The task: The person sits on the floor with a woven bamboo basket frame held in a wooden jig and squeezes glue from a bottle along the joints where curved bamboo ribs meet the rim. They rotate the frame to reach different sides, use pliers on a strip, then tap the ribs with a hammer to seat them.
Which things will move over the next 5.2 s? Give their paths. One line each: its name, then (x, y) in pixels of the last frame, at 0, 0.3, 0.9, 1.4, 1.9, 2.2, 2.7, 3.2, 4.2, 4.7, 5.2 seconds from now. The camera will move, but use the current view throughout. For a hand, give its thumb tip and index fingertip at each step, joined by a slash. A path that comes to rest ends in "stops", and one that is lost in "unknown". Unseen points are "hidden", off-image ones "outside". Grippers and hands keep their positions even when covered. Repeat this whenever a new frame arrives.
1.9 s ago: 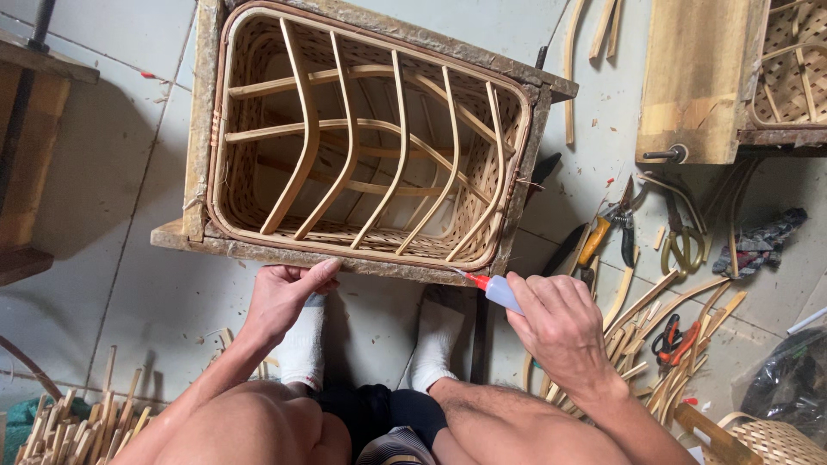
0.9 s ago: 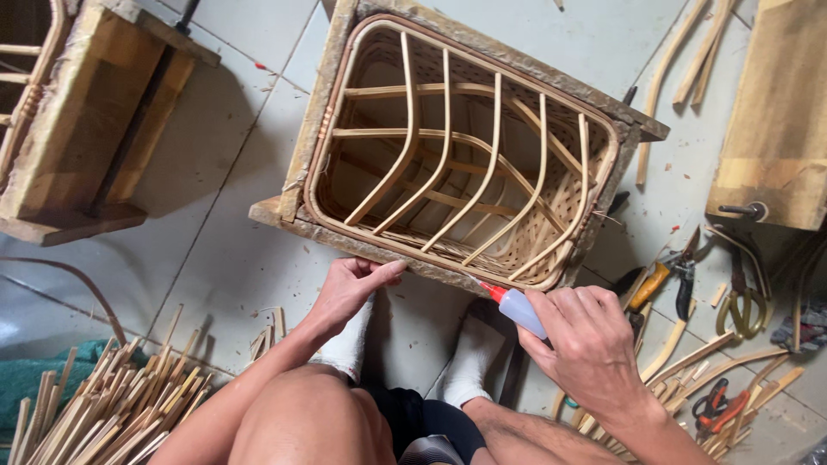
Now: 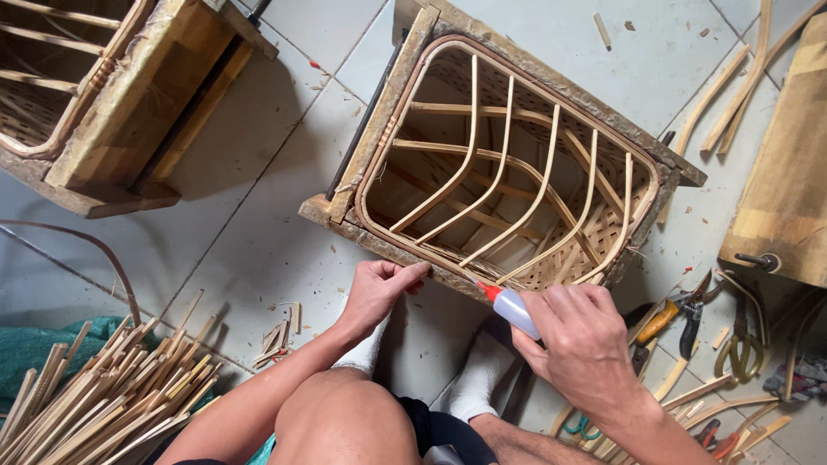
white glue bottle with red cap: (513, 309) (492, 295) (462, 279) (625, 167) (500, 242) (450, 272) (446, 272) (419, 255) (367, 136) (379, 101) (368, 96)
left hand: (421, 266)/(416, 287) (414, 262)/(412, 282) (399, 254)/(396, 278) (378, 249)/(385, 259) (384, 245)/(391, 254) (383, 243)/(391, 251) (381, 245)/(389, 255) (356, 231)/(366, 240) (335, 194)/(322, 173) stops
right hand: (516, 332)/(525, 295) (500, 317)/(504, 281) (474, 300)/(477, 269) (640, 184)/(601, 144) (491, 273)/(492, 236) (456, 285)/(459, 258) (456, 297)/(460, 270) (428, 270)/(433, 249) (395, 124)/(362, 103) (401, 84)/(376, 71) (385, 82)/(371, 69)

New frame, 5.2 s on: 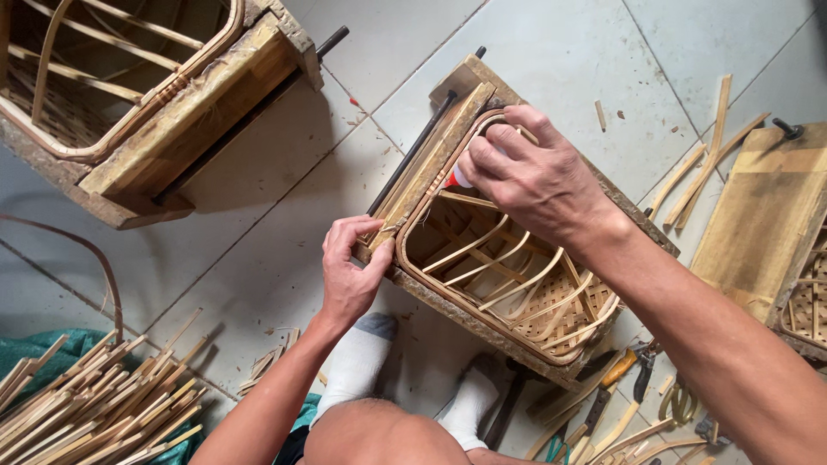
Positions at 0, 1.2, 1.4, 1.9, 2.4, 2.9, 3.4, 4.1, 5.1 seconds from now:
white glue bottle with red cap: (461, 174) (657, 168) (661, 242) (600, 170) (637, 199) (658, 231) (678, 261) (661, 357) (596, 390)
left hand: (388, 245)/(379, 226) (380, 248)/(370, 223) (390, 218)/(388, 204) (414, 196)/(412, 194) (409, 198)/(410, 195) (406, 204)/(399, 205) (411, 221)/(404, 204) (474, 344)/(489, 302) (474, 346)/(475, 311)
right hand: (479, 166)/(470, 153) (638, 194)/(662, 156) (645, 259)/(671, 225) (601, 185)/(618, 158) (646, 215)/(659, 189) (664, 251)/(681, 226) (689, 271)/(698, 262) (662, 364)/(643, 361) (606, 392)/(587, 405)

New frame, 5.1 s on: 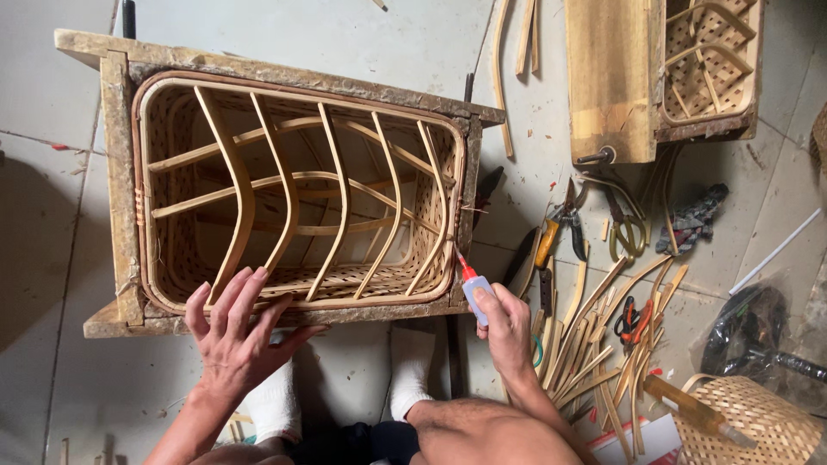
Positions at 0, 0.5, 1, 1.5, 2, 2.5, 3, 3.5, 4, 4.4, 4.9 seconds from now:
white glue bottle with red cap: (476, 293) (478, 329) (475, 330) (477, 333) (431, 331) (511, 274) (745, 323) outside outside outside outside
left hand: (316, 325)/(288, 293) (313, 332)/(289, 303) (316, 351)/(320, 329) (314, 348)/(321, 327) (309, 349)/(313, 327) (303, 362)/(301, 345) (419, 412)/(443, 401) (370, 419)/(388, 397) (341, 346)/(362, 366) (372, 379)/(371, 349) (470, 464)/(465, 424)
right hand: (482, 292)/(475, 311) (484, 326)/(473, 344) (483, 344)/(481, 309) (482, 348)/(484, 313) (450, 356)/(437, 315) (505, 301)/(512, 255) (776, 368)/(736, 287) outside outside outside outside

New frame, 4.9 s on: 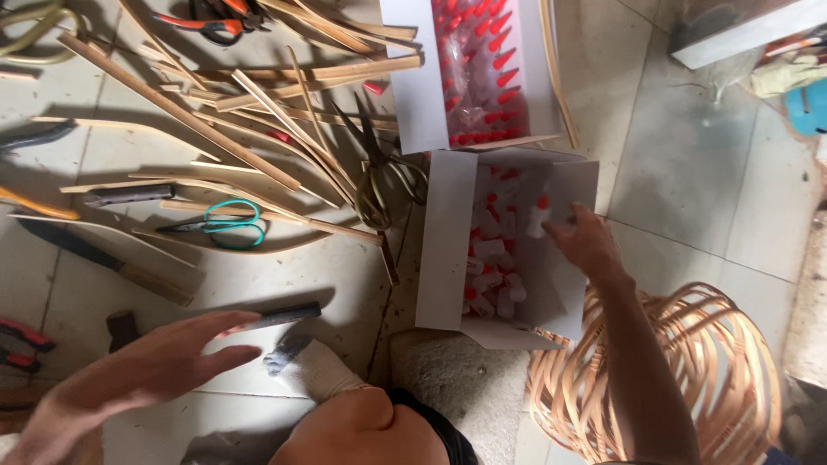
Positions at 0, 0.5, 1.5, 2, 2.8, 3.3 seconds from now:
white glue bottle with red cap: hidden hidden (377, 184) (227, 223) outside outside
large olive-handled shears: (381, 174) (381, 174) (381, 174) (381, 174) (370, 141) (314, 159)
left hand: (255, 353)/(253, 318) (300, 318)/(299, 293) (390, 200)/(382, 163) (265, 216)/(265, 204) outside outside
right hand: (544, 224)/(571, 204) (485, 58)/(483, 44) (389, 189)/(379, 178) (519, 194)/(520, 176) (345, 172)/(366, 147) (285, 180)/(301, 142)

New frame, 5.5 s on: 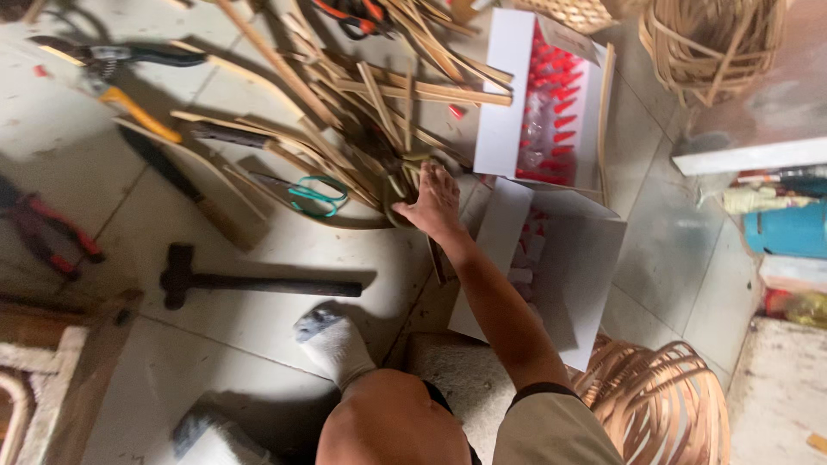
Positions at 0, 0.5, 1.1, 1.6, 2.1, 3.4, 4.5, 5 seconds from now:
large olive-handled shears: (408, 174) (337, 171) stops
right hand: (394, 200)/(428, 153) (585, 140)/(582, 135) (522, 121)/(525, 108) (541, 99)/(541, 99) (558, 97)/(563, 89) outside outside outside

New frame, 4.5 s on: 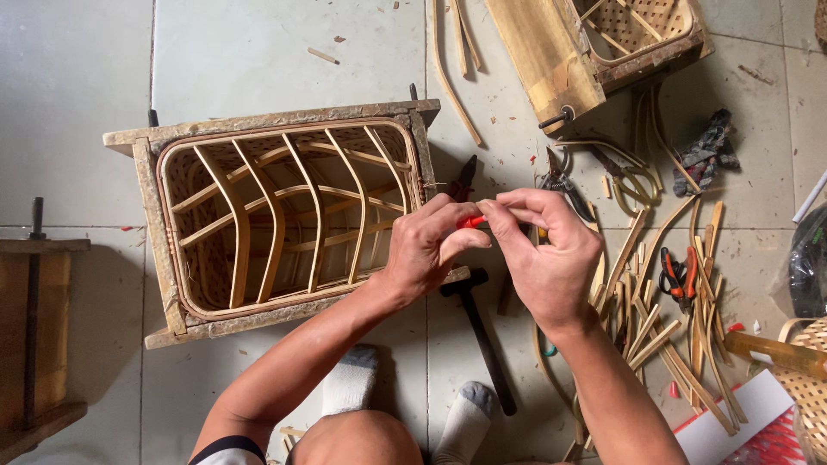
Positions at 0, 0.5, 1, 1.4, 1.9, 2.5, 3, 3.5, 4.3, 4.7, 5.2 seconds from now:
white glue bottle with red cap: (468, 230) (464, 236) (450, 199) (474, 220) (482, 251) (480, 273) (481, 254) (477, 259) (486, 266) stops
small teal-handled scissors: (550, 347) (550, 347) (550, 347) (550, 347) (550, 347) (553, 327) (569, 329) (514, 280) (511, 279) (512, 273) (509, 272)
left hand: (481, 238)/(475, 214) (447, 209)/(485, 236) (443, 154)/(474, 189) (472, 174)/(495, 158) (476, 207)/(494, 202) (480, 245)/(491, 221) (489, 244)/(499, 218) (489, 253)/(500, 216) (494, 256)/(504, 219) stops
right hand: (492, 207)/(504, 198) (484, 202)/(483, 199) (482, 207)/(472, 177) (458, 242)/(473, 215) (454, 277)/(471, 254) (548, 326)/(554, 325) (561, 328)/(568, 329) (497, 280)/(522, 264) (505, 279)/(533, 260) stops

